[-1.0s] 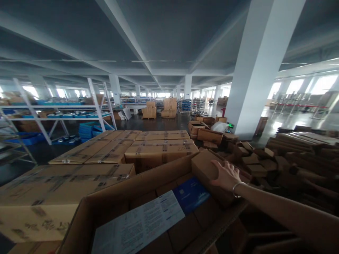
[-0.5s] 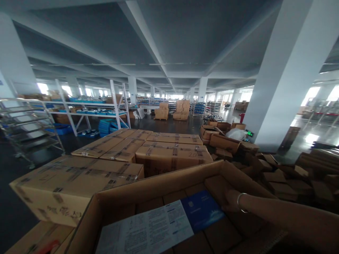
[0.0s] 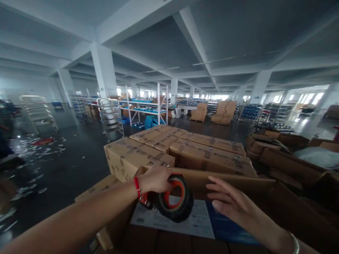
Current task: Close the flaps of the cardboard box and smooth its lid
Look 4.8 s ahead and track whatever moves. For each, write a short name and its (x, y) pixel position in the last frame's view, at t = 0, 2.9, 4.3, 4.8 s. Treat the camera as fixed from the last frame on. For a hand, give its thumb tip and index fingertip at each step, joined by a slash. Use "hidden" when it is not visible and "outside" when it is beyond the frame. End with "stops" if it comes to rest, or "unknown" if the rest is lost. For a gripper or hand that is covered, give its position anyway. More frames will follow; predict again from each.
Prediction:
large cardboard box marked 22: (204, 215) (202, 228) (193, 201) (187, 206)
orange tape dispenser: (169, 198) (218, 155) (218, 152) (218, 169)
left hand: (169, 187)/(169, 183) (152, 213)/(160, 199) (165, 201)/(171, 184) (164, 202)/(169, 189)
right hand: (214, 201)/(209, 180) (245, 216)/(240, 198) (224, 152)/(228, 152) unknown

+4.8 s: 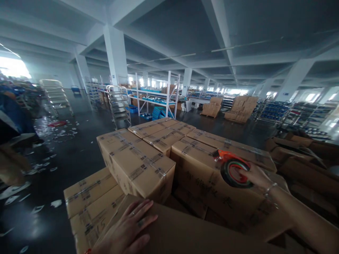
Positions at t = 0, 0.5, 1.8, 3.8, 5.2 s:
large cardboard box marked 22: (183, 234) outside outside stops
orange tape dispenser: (241, 202) outside outside outside outside
left hand: (145, 238)/(157, 217) (149, 240)/(157, 217) outside (80, 210)/(80, 215) (107, 208)/(119, 197)

